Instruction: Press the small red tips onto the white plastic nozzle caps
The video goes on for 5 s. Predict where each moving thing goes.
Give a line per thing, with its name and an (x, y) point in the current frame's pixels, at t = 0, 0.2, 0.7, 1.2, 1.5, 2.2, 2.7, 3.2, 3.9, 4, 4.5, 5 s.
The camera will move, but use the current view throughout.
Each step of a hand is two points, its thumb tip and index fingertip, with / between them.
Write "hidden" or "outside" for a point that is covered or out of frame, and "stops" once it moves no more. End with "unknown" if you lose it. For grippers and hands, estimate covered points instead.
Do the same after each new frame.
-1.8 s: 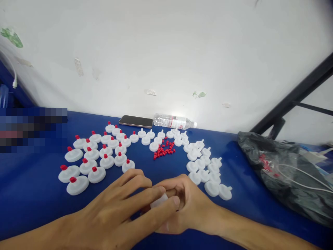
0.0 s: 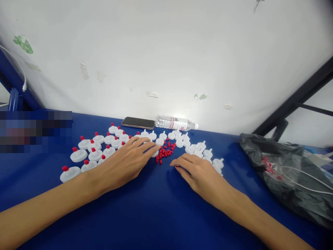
white nozzle cap: (155, 153) (151, 158) (154, 161) (156, 174) (156, 175) (163, 195) (165, 194) hidden hidden hidden hidden hidden
white nozzle cap: (147, 141) (147, 141) (147, 141) (147, 141) (147, 141) (147, 141) (147, 141) (147, 141) (148, 142) (149, 142) (151, 153) (154, 159)
small red tip: (176, 165) (177, 164) (176, 168) (168, 174) (169, 176) (171, 207) (168, 203) hidden hidden hidden hidden hidden
small red tip: hidden hidden hidden hidden hidden hidden hidden hidden hidden (166, 181) (170, 176) (174, 170)
left hand: (140, 156)/(159, 151) (149, 157)/(155, 153) (151, 164)/(161, 156) (156, 175)/(164, 167) (157, 176)/(164, 167) (158, 196)/(167, 187) (162, 196)/(168, 187) (143, 162)/(146, 160) (142, 156)/(155, 148) (144, 156)/(156, 149) (148, 155)/(159, 150) (154, 162)/(159, 158)
right hand: (179, 167)/(170, 166) (178, 167)/(169, 165) (176, 169)/(170, 167) (172, 177)/(169, 178) (171, 178)/(169, 180) (166, 235)/(154, 193) (160, 232)/(155, 193) (174, 175)/(161, 160) (170, 180)/(161, 178) (171, 179)/(164, 181) (173, 177)/(166, 181) (174, 170)/(171, 173)

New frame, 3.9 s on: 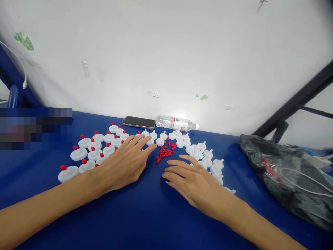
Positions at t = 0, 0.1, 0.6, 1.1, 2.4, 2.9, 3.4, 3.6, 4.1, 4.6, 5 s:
white nozzle cap: (150, 142) (150, 142) (153, 153) (156, 159) (169, 201) (148, 164) stops
white nozzle cap: (145, 133) (145, 133) (145, 133) (145, 133) (145, 133) (145, 133) (146, 134) (147, 134) (170, 183) (165, 184) (163, 182)
small red tip: hidden (167, 181) (171, 176) (176, 170) (173, 221) (158, 184) (148, 159) stops
small red tip: hidden hidden hidden hidden (180, 164) (182, 162) (183, 162) (183, 162) (182, 165) (181, 170) (175, 179)
left hand: (143, 155)/(156, 148) (145, 156)/(157, 149) (149, 155)/(160, 150) (156, 162)/(161, 158) (155, 203)/(172, 197) (151, 165)/(156, 163) (148, 135)/(144, 135) (151, 131)/(144, 130) (163, 176)/(164, 184) (163, 190)/(170, 185) (165, 187)/(169, 182)
right hand: (171, 181)/(162, 178) (172, 180)/(164, 181) (174, 177)/(167, 181) (175, 171)/(173, 173) (168, 240)/(154, 211) (184, 163)/(181, 161) (185, 161)/(181, 166) (185, 162)/(177, 163) (186, 160)/(184, 162) (178, 172)/(178, 172) (172, 182)/(171, 182)

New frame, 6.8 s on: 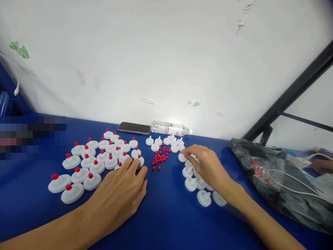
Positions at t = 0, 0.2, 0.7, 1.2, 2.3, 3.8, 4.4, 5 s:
white nozzle cap: (183, 157) (176, 158) (153, 185) (149, 184) (161, 202) hidden hidden hidden
white nozzle cap: hidden hidden hidden hidden (188, 164) (177, 164) (166, 183) (167, 183)
left hand: (141, 177)/(143, 177) (145, 174)/(150, 164) (154, 187)/(157, 181) (152, 181)/(151, 184) (158, 207)/(162, 197) (146, 171)/(155, 166) (158, 179)/(165, 177) (159, 179)/(167, 180)
right hand: (188, 154)/(181, 153) (182, 158)/(178, 158) (173, 174)/(158, 165) (168, 178)/(163, 182) outside/(154, 200) (179, 159)/(172, 156) (165, 193)/(163, 179) (164, 189)/(160, 174)

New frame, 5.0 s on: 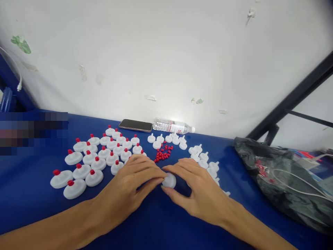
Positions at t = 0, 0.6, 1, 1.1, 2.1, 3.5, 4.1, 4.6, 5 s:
white nozzle cap: (169, 181) (169, 183) (169, 185) (169, 178) hidden (138, 164) stops
white nozzle cap: hidden (192, 163) (192, 163) (192, 163) (172, 159) (156, 185) (158, 186) (164, 200) (162, 197)
small red tip: hidden (157, 179) (158, 180) (160, 175) hidden (138, 161) stops
small red tip: hidden hidden hidden hidden hidden (176, 159) (171, 187) (175, 209) (170, 211)
left hand: (162, 177)/(170, 179) (151, 176)/(160, 181) (150, 177)/(162, 185) (155, 176)/(165, 179) (157, 176)/(161, 156) (159, 189)/(161, 182) (161, 190)/(164, 181) (161, 201)/(167, 195) (161, 205)/(174, 198)
right hand: (166, 187)/(163, 172) (167, 193)/(160, 168) (167, 194)/(160, 168) (165, 194)/(158, 168) (183, 160)/(176, 158) (177, 164)/(169, 161) (171, 197)/(170, 189) (171, 233)/(155, 199) (167, 234)/(156, 216)

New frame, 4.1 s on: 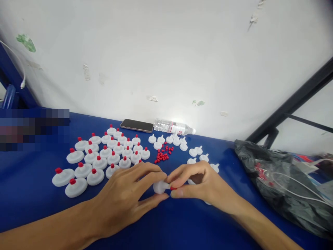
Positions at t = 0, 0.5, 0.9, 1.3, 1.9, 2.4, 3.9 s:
white nozzle cap: (160, 186) (166, 200) (164, 197) (157, 183) hidden hidden hidden
white nozzle cap: hidden (189, 169) (189, 169) (189, 169) (172, 179) (173, 183) (172, 182)
small red tip: (173, 187) (176, 209) (172, 211) (156, 174) hidden hidden hidden
left hand: (162, 190)/(166, 181) (162, 201)/(169, 195) (163, 205)/(176, 199) (160, 188)/(166, 186) (149, 169)/(156, 164) (151, 169)/(158, 166) (158, 179)/(168, 181)
right hand: (173, 198)/(172, 190) (173, 233)/(157, 199) (169, 234)/(158, 215) (190, 155)/(189, 158) (178, 175)/(175, 178) (172, 189)/(165, 179) (172, 188)/(161, 167)

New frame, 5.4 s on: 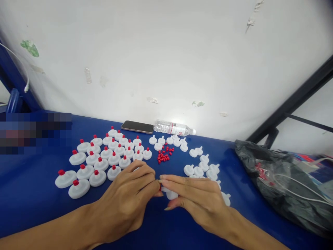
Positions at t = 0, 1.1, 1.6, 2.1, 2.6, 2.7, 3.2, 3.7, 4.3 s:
white nozzle cap: (189, 170) (180, 172) (183, 173) (179, 172) (174, 178) (174, 178) (174, 175) (171, 183) (159, 186)
small red tip: hidden hidden hidden hidden hidden hidden (165, 174) (162, 180) hidden
left hand: (151, 187)/(157, 199) (144, 169)/(152, 169) (153, 179)/(164, 169) (152, 174)/(160, 174) (161, 179)/(170, 180) (161, 178)/(170, 180) (162, 175)/(167, 173) (154, 176)/(162, 184) (157, 181)/(161, 187)
right hand: (174, 198)/(163, 181) (180, 169)/(180, 172) (177, 180)/(174, 172) (180, 174)/(170, 159) (174, 185)/(165, 165) (174, 186)/(164, 165) (172, 184)/(168, 160) (174, 189)/(162, 174) (191, 184)/(193, 185)

